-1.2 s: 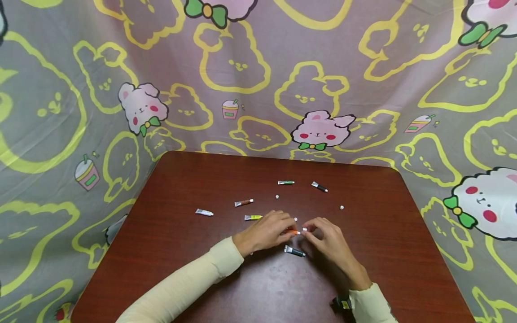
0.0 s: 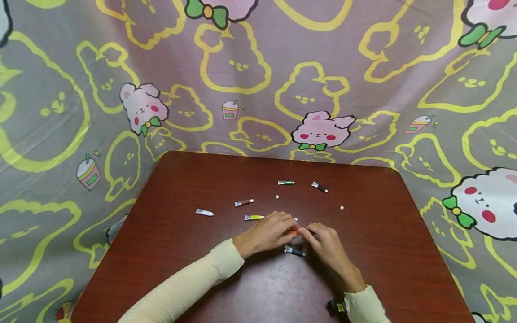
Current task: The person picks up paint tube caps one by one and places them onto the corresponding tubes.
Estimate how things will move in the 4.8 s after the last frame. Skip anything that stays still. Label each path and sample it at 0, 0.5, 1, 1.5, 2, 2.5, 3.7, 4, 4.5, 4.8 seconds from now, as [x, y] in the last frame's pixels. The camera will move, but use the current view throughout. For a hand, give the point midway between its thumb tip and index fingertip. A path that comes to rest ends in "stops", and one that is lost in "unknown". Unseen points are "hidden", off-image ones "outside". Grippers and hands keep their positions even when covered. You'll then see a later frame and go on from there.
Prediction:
right hand: [301, 234] [302, 234] [301, 234] [304, 235] [303, 234] [304, 235] [317, 226] [321, 223] [330, 218] [332, 216]

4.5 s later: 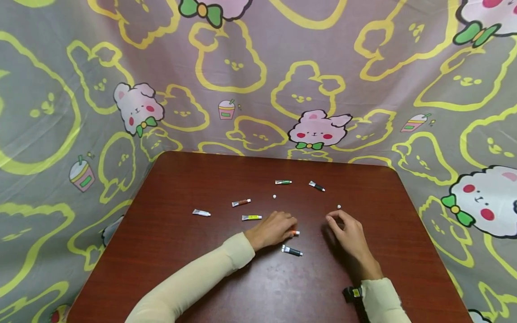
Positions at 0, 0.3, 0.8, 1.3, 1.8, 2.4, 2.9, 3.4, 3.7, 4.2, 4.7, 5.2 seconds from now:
black paint tube: [317, 186] [317, 186] [317, 186] [317, 186] [317, 186] [317, 186] [319, 187] [320, 188] [319, 189] [315, 190] [310, 196] [301, 203]
small white cap: [338, 206] [338, 206] [339, 206] [339, 206] [339, 206] [346, 203] [343, 205] [340, 206] [338, 207] [333, 207] [327, 208] [321, 209]
left hand: [294, 233] [293, 235] [294, 229] [290, 209] [305, 195] [312, 187] [317, 185] [319, 190] [317, 191] [314, 191] [308, 197] [299, 204]
right hand: [327, 218] [329, 215] [335, 209] [341, 206] [343, 205] [341, 204] [338, 206] [337, 209] [337, 209] [335, 209] [330, 210] [319, 212]

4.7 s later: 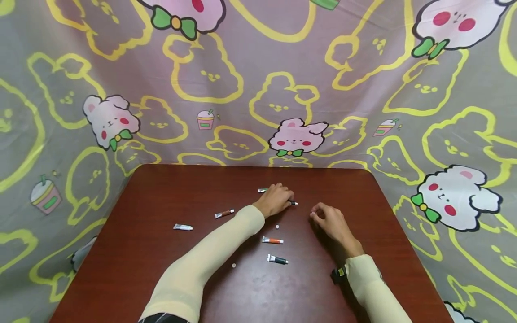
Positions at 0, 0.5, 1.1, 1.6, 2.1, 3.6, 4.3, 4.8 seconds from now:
black paint tube: [292, 202] [283, 210] [284, 219] [285, 219] [283, 223] stops
small white cap: [308, 213] [302, 214] [295, 220] [293, 222] [290, 224] hidden hidden [291, 226]
left hand: [290, 203] [282, 210] [281, 220] [283, 221] [283, 225] stops
right hand: [312, 214] [301, 217] [293, 220] [292, 225] stops

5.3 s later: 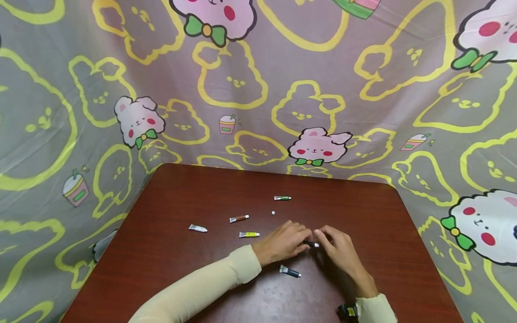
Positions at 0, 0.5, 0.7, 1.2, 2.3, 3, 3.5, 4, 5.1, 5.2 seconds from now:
black paint tube: [311, 244] [322, 253] [325, 255] [326, 263] [319, 261] stops
small white cap: [317, 245] [328, 255] [330, 257] [332, 265] stops
green paint tube: [283, 198] [283, 198] [283, 198] [283, 198] hidden [283, 197] [283, 199] [275, 196] [267, 204] [268, 207]
left hand: [309, 245] [320, 254] [323, 255] [325, 262] [290, 206] [283, 199] [283, 199] [275, 196] [268, 206] [268, 208]
right hand: [316, 236] [323, 224] [322, 217] [316, 211] [312, 207] [296, 209] [287, 213] [277, 214] [281, 214] [282, 215]

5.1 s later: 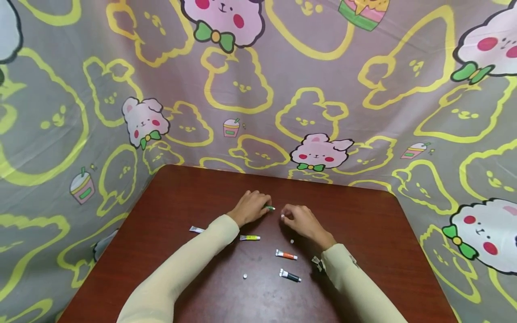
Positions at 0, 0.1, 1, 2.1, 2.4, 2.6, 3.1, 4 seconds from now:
green paint tube: [269, 207] [270, 210] [277, 227] [282, 241] [282, 241] [281, 242] [283, 240] [283, 237]
small white cap: [283, 215] [284, 217] [294, 228] [291, 241] [290, 242] [288, 243] hidden hidden
left hand: [269, 209] [270, 211] [277, 230] [283, 244] [283, 244] [282, 244] [284, 243] [284, 240]
right hand: [282, 217] [283, 218] [293, 229] [291, 244] [290, 245] [288, 245] [293, 242] [292, 240]

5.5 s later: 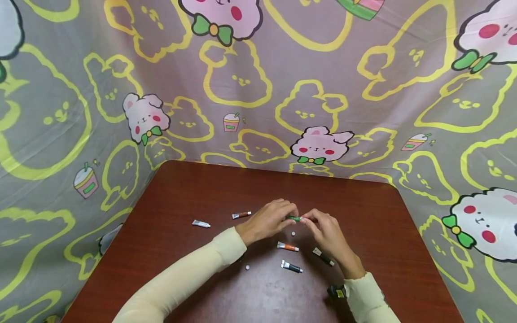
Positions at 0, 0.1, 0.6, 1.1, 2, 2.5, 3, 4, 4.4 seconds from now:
green paint tube: [295, 218] [296, 218] [294, 207] [290, 205] [287, 209] stops
small white cap: [302, 219] [303, 219] [300, 208] [295, 205] [292, 210] stops
small white cap: [293, 233] [293, 233] [293, 233] [293, 233] [293, 233] hidden hidden [313, 234] [312, 233]
dark teal paint tube: [292, 266] [292, 266] [292, 266] [292, 266] [292, 266] [292, 266] [292, 266] [293, 266] [294, 254]
left hand: [296, 222] [296, 221] [294, 209] [290, 206] [287, 211] [282, 211] [279, 226] [292, 268] [292, 255]
right hand: [302, 221] [303, 221] [302, 221] [298, 229] [292, 236] [299, 233] [310, 232] stops

